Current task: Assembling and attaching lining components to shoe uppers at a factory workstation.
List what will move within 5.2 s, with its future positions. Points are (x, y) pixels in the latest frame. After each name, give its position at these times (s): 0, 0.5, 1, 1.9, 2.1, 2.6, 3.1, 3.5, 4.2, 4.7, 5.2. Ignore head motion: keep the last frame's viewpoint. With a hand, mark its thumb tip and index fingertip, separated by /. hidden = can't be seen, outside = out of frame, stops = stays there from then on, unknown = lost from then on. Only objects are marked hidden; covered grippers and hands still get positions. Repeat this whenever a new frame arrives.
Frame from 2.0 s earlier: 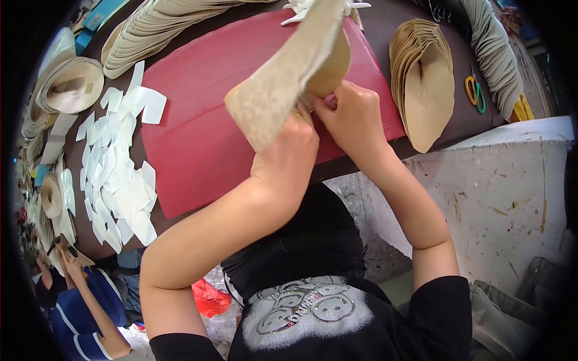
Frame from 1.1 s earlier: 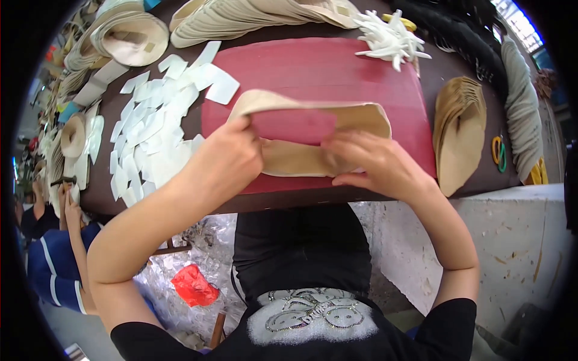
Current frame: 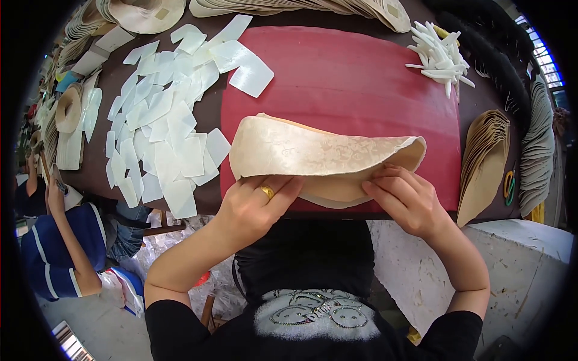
beige patterned shoe upper with tan lining: (325, 160) (326, 163) (331, 146) (335, 140) (333, 141) (332, 146) (335, 138) (336, 129) (334, 137) (336, 147) (344, 125)
left hand: (290, 191)/(297, 175) (289, 216)/(302, 188) (267, 201)/(280, 173) (256, 183)/(260, 188) (258, 186)/(261, 194) (258, 182)/(265, 186) (261, 181)/(268, 181) (268, 180)/(274, 178) (259, 185)/(270, 177) (254, 180)/(267, 169) (231, 156)/(248, 142)
right hand: (377, 191)/(370, 184) (355, 230)/(354, 193) (313, 212)/(316, 164) (290, 189)/(287, 169) (292, 184)/(287, 169) (293, 173)/(292, 167) (293, 177)/(287, 161) (291, 172)/(287, 157) (286, 173)/(286, 163) (285, 166)/(284, 153) (294, 174)/(289, 158)

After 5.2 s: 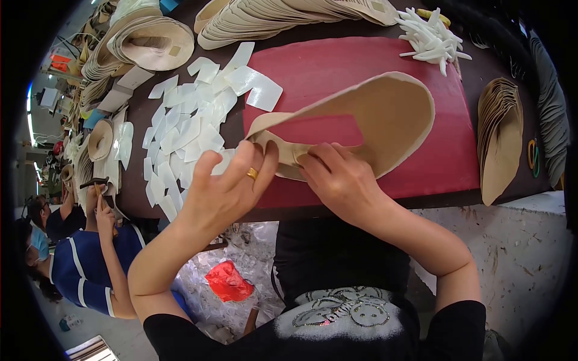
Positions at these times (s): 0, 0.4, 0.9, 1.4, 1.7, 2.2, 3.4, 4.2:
beige patterned shoe upper with tan lining: (348, 122) (330, 123) (331, 130) (324, 146) (334, 138) (338, 145) (336, 150) (341, 98)
left hand: (253, 164)/(265, 150) (238, 184)/(251, 170) (244, 190)/(259, 175) (243, 204)/(254, 192) (252, 194)/(264, 181) (260, 194)/(278, 182) (303, 149)/(296, 162) (313, 177)/(313, 164)
right hand: (313, 174)/(306, 161) (318, 184)/(306, 172) (316, 207)/(299, 176) (297, 208)/(279, 162) (317, 214)/(300, 179) (327, 209)/(312, 176) (396, 144)/(389, 119) (426, 86)/(414, 63)

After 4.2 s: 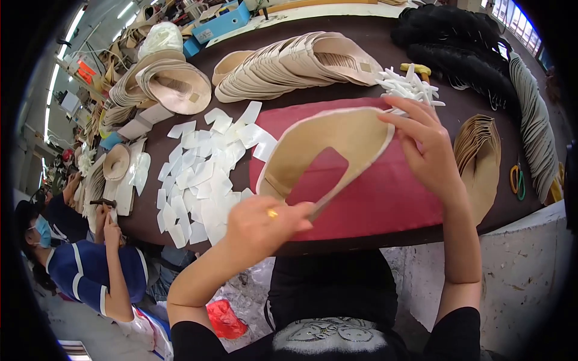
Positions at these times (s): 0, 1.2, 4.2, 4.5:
beige patterned shoe upper with tan lining: (323, 158) (331, 168) (239, 67) (234, 68)
left hand: (301, 217)/(303, 207) (304, 248)/(310, 233) (231, 65)/(234, 59) (318, 91)/(329, 69)
right hand: (391, 143)/(381, 125) (346, 230)/(340, 223) (357, 130)/(348, 115) (360, 82)/(353, 75)

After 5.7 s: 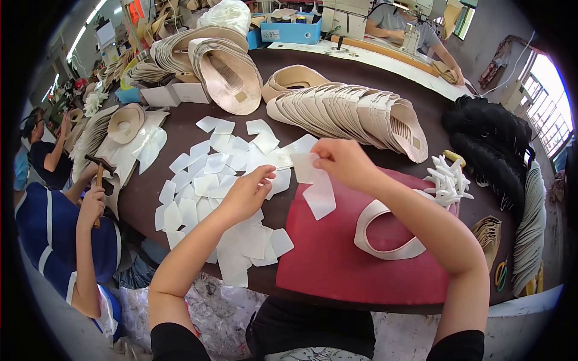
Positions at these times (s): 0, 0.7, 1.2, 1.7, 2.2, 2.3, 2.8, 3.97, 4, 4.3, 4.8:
cream shoe upper with white backing: (393, 226) (393, 226) (391, 207) (377, 214) (383, 208) (384, 206) (387, 223) (351, 235) (351, 236) (337, 230) (325, 240)
white V-shaped reinforcement piece: (315, 183) (386, 242) (453, 256) (430, 257) (439, 253) (436, 251) (429, 294) (379, 282) (377, 283) (368, 279) (362, 276)
left hand: (270, 187)/(273, 173) (330, 256)/(338, 239) (397, 239)/(409, 212) (385, 261)/(406, 236) (407, 258)/(411, 235) (407, 247)/(407, 233) (414, 258)/(403, 258) (346, 218)/(345, 234) (338, 210)/(342, 228) (324, 211)/(335, 226) (297, 225)/(315, 220)
right hand: (319, 164)/(314, 158) (394, 239)/(391, 240) (444, 257)/(452, 241) (430, 244)/(451, 222) (431, 245)/(449, 226) (427, 246)/(445, 225) (446, 256)/(446, 249) (381, 254)/(380, 247) (378, 255)/(378, 248) (369, 254)/(371, 251) (358, 246)/(357, 244)

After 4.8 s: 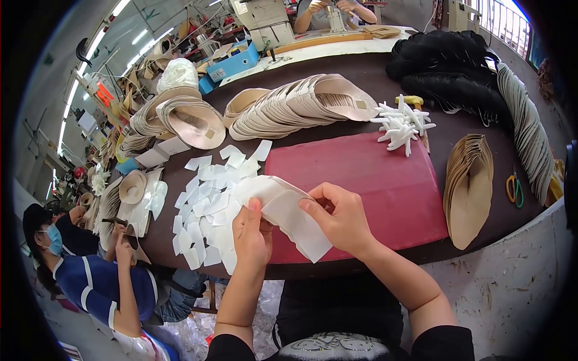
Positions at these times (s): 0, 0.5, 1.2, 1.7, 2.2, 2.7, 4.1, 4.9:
cream shoe upper with white backing: (280, 208) (295, 202) (303, 228) (305, 227) (302, 237) (305, 202) (342, 205) (343, 206)
white V-shaped reinforcement piece: (296, 219) (303, 198) (305, 223) hidden hidden hidden (342, 225) (343, 237)
small white foam strip: hidden hidden hidden hidden hidden hidden (355, 219) (340, 215)
left hand: (247, 200)/(266, 195) (258, 204)/(259, 192) (285, 215)/(291, 204) (312, 205)/(329, 202) (296, 201)/(295, 195) (323, 266)/(332, 265) (321, 220)/(333, 208) (335, 226)/(339, 212)
right hand: (305, 204)/(307, 203) (336, 190)/(344, 181) (326, 210)/(321, 210) (345, 180)/(340, 184) (364, 166)/(355, 165) (398, 149)/(395, 146) (370, 220)/(369, 201) (353, 216)/(357, 205)

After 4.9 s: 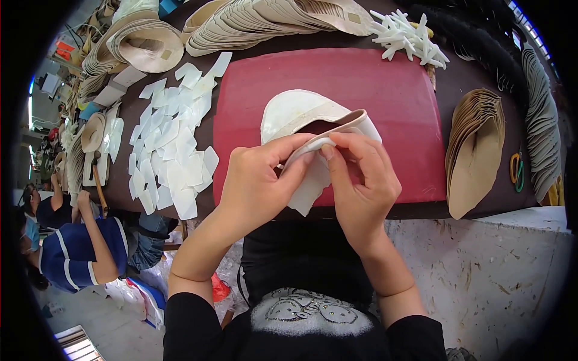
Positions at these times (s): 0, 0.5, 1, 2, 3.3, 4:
cream shoe upper with white backing: (316, 135) (312, 143) (294, 150) (312, 146) (302, 116) (322, 149)
white V-shaped reinforcement piece: (312, 180) (316, 180) (293, 178) hidden hidden hidden
small white foam strip: (309, 149) (317, 147) (289, 152) hidden hidden hidden
tan shoe lining: (474, 162) (474, 162) (474, 162) (474, 162) (325, 160) (324, 166)
left hand: (301, 164)/(309, 144) (300, 165)/(308, 144) (278, 155)/(281, 131) (309, 145)/(324, 116) (287, 170)/(280, 148) (289, 170)/(280, 154)
right hand: (327, 153)/(334, 138) (347, 146)/(355, 127) (322, 149)/(322, 136) (423, 209)/(437, 195) (360, 179)/(363, 159) (359, 178)/(362, 167)

